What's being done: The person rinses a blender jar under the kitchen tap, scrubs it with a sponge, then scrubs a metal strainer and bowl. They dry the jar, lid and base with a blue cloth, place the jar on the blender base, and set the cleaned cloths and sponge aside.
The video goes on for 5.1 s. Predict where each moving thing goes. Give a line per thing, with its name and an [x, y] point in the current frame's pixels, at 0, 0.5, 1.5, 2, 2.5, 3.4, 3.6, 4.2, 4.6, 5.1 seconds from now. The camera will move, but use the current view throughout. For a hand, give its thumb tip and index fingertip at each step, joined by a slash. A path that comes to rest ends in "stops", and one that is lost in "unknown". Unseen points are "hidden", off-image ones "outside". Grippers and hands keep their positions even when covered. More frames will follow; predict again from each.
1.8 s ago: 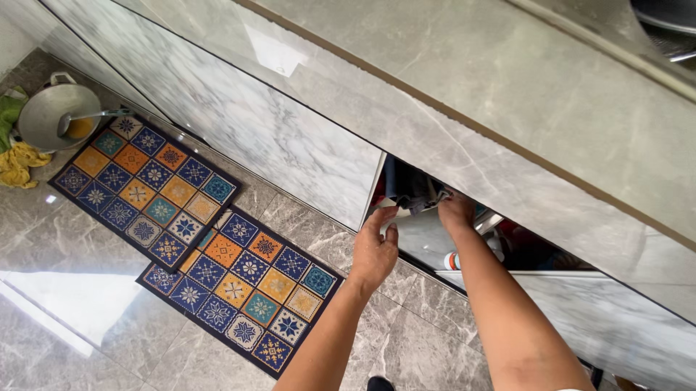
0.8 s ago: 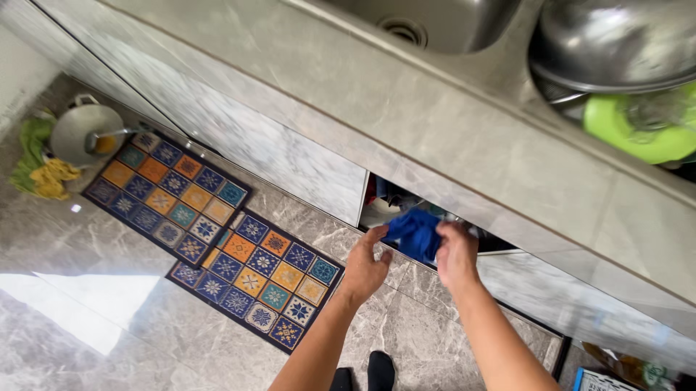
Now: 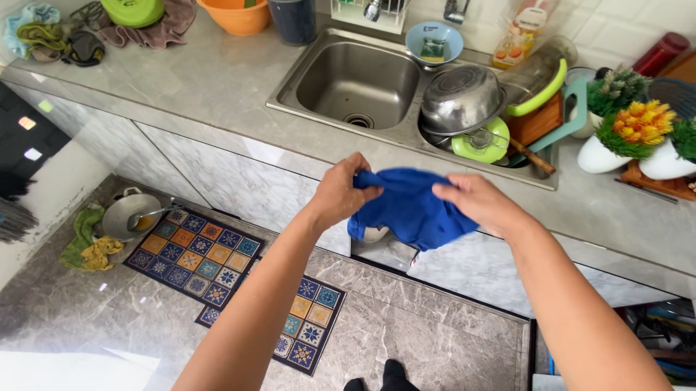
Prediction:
blue cloth: [411, 207] [409, 208] [613, 115] [606, 93] [610, 85] [626, 73] [663, 36] outside [287, 24] outside
clear blender jar with green handle: [535, 78] [535, 78] [535, 78] [514, 89] [541, 73] [584, 36] [583, 12] [383, 16] [265, 65] [227, 36]
left hand: [380, 192]/[365, 179] [369, 200]/[375, 191] [564, 86]/[555, 92] [542, 110]/[521, 104] [552, 75]/[529, 81] [574, 31]/[558, 31] [566, 8]/[554, 12] [373, 34]/[366, 25] [209, 86]/[216, 58] [174, 52]/[181, 43]
right hand: [434, 191]/[429, 198] [426, 192]/[416, 181] [631, 106]/[624, 103] [619, 88]/[616, 86] [622, 79]/[620, 77] [645, 66]/[644, 63] [690, 28]/[680, 25] outside outside outside

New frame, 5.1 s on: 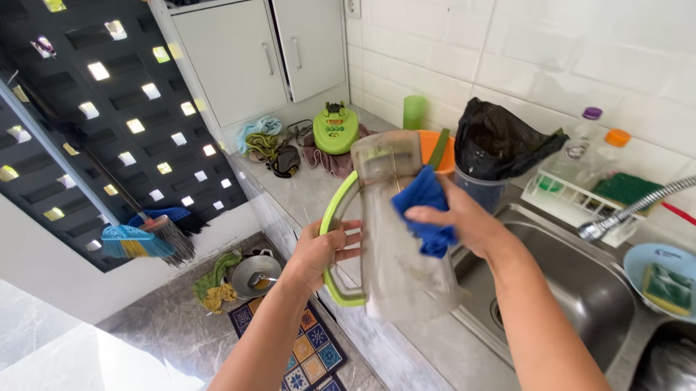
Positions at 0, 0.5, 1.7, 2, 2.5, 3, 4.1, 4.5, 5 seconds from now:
blue cloth: [425, 211] [386, 155] [428, 162] [350, 142] [360, 117] [401, 148] [359, 118] [365, 128] [382, 123]
clear blender jar with green handle: [400, 228] [359, 128] [360, 119] [366, 125] [379, 132] [371, 133] [367, 109] [353, 142] [363, 152]
left hand: [344, 237]/[354, 224] [343, 159]/[342, 147] [327, 143]/[332, 140] [329, 146]/[331, 142] [344, 151]/[342, 149] [343, 155]/[346, 150] [331, 142]/[337, 178] [349, 170]/[363, 210] [350, 165]/[347, 171]
right hand: [416, 217]/[415, 188] [370, 180]/[377, 137] [435, 154]/[433, 150] [350, 156]/[347, 132] [375, 106]/[367, 98] [419, 142]/[411, 130] [347, 121]/[352, 101] [354, 131]/[349, 125] [375, 125]/[380, 107]

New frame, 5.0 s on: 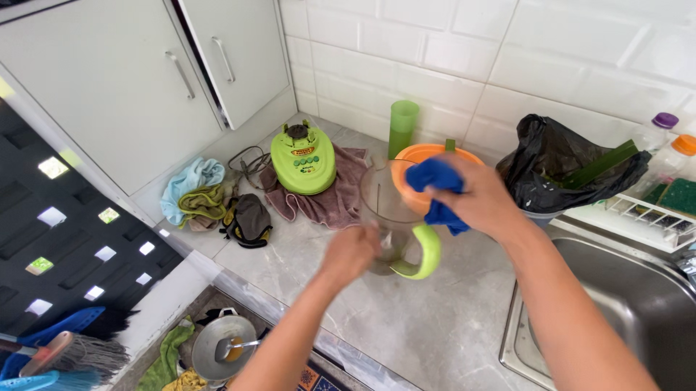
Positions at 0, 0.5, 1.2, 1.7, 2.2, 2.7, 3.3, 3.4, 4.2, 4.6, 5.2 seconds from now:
blue cloth: [438, 190] [426, 227] [422, 261] [431, 198] [378, 200] [431, 199] [444, 174] [434, 155] [350, 81] [353, 84] [348, 97]
clear blender jar with green handle: [394, 217] [392, 215] [393, 211] [359, 178] [312, 168] [329, 162] [376, 142] [373, 129] [318, 82] [324, 87] [317, 85]
left hand: [384, 242]/[376, 245] [416, 226]/[395, 177] [418, 224]/[396, 169] [395, 221]/[337, 188] [340, 192]/[302, 187] [366, 203]/[293, 171] [380, 204]/[317, 146] [347, 184]/[310, 134] [286, 156]/[284, 134] [289, 155]/[285, 135] [294, 159]/[288, 137]
right hand: [430, 195]/[428, 166] [414, 241]/[441, 212] [410, 256]/[431, 247] [413, 197]/[429, 167] [372, 213]/[390, 170] [416, 199]/[429, 170] [427, 155]/[436, 131] [421, 136]/[431, 113] [342, 71]/[347, 49] [343, 75]/[345, 56] [339, 88]/[347, 72]

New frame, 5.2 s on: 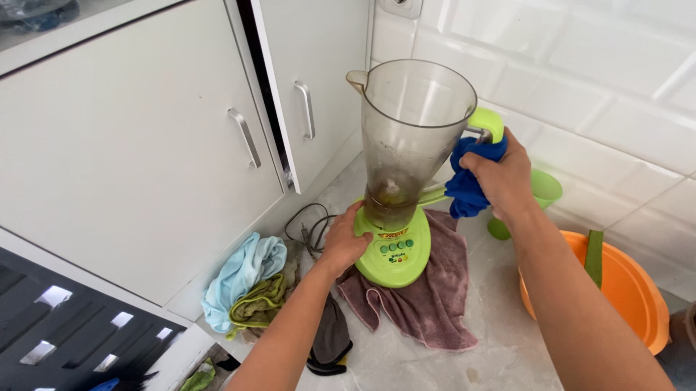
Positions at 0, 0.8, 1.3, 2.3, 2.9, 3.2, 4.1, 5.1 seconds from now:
blue cloth: [473, 174] [431, 272] [409, 256] [460, 285] outside outside outside outside
clear blender jar with green handle: [409, 141] [408, 150] [424, 125] [452, 123] stops
green blender base: [391, 244] [389, 243] [397, 217] [408, 203] stops
left hand: [371, 236]/[359, 201] [387, 263]/[348, 218] [371, 204]/[368, 179] [462, 291]/[470, 254] outside outside outside outside
right hand: [462, 161]/[472, 137] [421, 257]/[425, 241] [407, 242]/[433, 228] [468, 251]/[461, 238] outside outside outside outside

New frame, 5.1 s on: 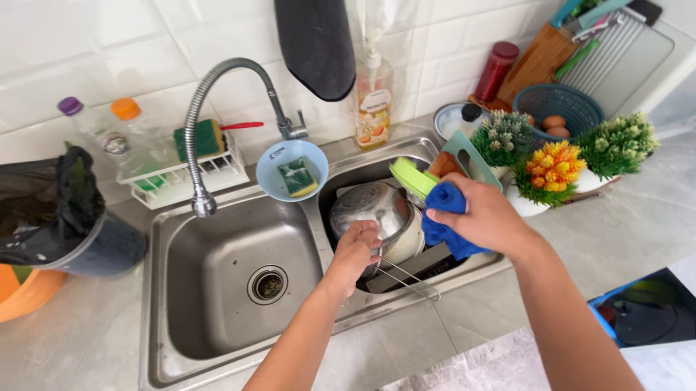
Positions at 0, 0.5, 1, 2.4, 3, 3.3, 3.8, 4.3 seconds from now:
blue cloth: [450, 220] [322, 274] [72, 315] [20, 333] outside outside outside outside
green blender lid: [414, 180] [299, 227] [144, 293] outside outside outside outside outside
left hand: [374, 229]/[378, 226] [262, 223]/[295, 210] [68, 302]/[136, 269] outside outside outside outside outside
right hand: [434, 218]/[440, 199] [333, 280]/[317, 258] [125, 336]/[74, 313] outside/[14, 297] outside outside outside outside

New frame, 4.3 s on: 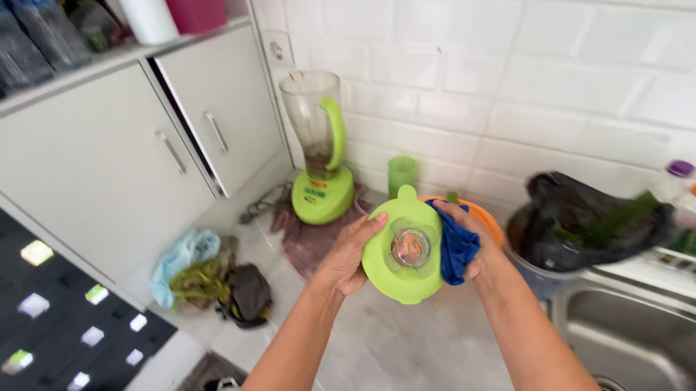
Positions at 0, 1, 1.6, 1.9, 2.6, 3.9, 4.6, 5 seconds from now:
blue cloth: [456, 241] [358, 87] [361, 103] [359, 106] [368, 91] [294, 246] stops
green blender lid: [407, 249] [322, 70] [326, 93] [323, 94] [319, 88] hidden hidden hidden
dark grey cloth with yellow lining: [248, 294] [248, 294] [248, 294] [248, 294] [248, 294] [260, 293] [446, 342] outside
left hand: [382, 214]/[399, 211] [298, 59]/[305, 66] [302, 86]/[306, 91] [310, 88]/[307, 86] [299, 86]/[289, 84] [227, 272]/[234, 264] [368, 316]/[379, 312] [403, 364]/[415, 362]
right hand: [438, 199]/[429, 208] [344, 67]/[355, 75] [343, 90]/[357, 98] [341, 95]/[349, 92] [357, 58]/[366, 71] [258, 323]/[261, 298] [427, 357]/[451, 338] outside

